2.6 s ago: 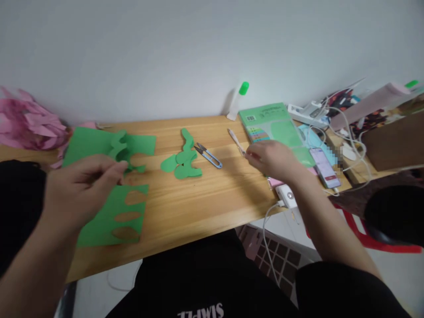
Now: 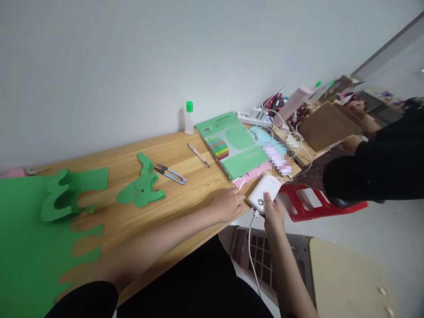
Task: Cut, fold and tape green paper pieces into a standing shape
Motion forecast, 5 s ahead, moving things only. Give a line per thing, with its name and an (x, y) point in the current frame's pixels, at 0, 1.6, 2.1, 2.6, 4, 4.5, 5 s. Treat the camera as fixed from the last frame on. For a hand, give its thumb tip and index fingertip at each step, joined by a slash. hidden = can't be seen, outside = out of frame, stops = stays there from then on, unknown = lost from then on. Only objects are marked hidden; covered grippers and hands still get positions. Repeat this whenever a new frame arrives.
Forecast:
white power bank: (264, 193) (269, 194) hidden hidden hidden (241, 201) (257, 187)
smartphone: (277, 160) (280, 158) (283, 155) (282, 156) (245, 190) (245, 176) (248, 142)
left hand: (242, 205)/(244, 204) (267, 199)/(263, 193) unknown
right hand: (264, 191)/(265, 195) (274, 166)/(294, 158) (274, 160)/(294, 160) (274, 159)/(292, 158) (262, 197)/(238, 175) (258, 188)/(241, 167) (246, 152)/(254, 139)

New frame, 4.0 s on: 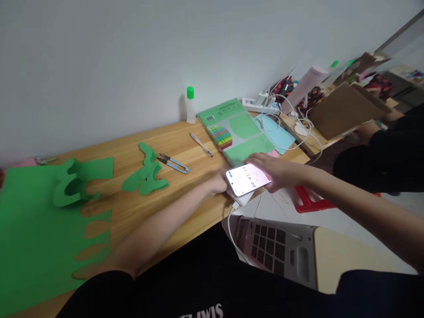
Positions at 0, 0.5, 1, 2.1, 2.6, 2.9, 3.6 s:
white power bank: hidden (245, 189) (262, 175) (259, 168) (263, 168) (268, 167) (279, 160)
smartphone: (248, 178) (248, 165) (252, 129) (238, 113) stops
right hand: (266, 186)/(241, 164) (262, 177)/(245, 156) (250, 141)/(260, 126) (231, 119)/(240, 115) (256, 155)/(265, 156) (257, 167)/(266, 160) (270, 160)/(274, 148)

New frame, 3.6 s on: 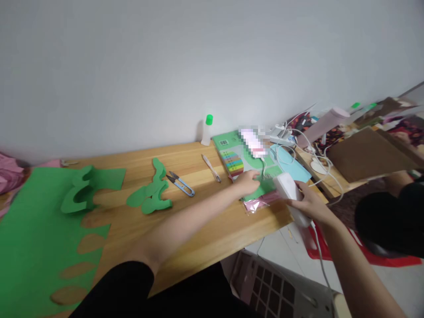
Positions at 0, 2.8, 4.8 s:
white power bank: (293, 200) hidden (278, 192)
left hand: (262, 188)/(266, 178) (196, 232)/(200, 236) unknown

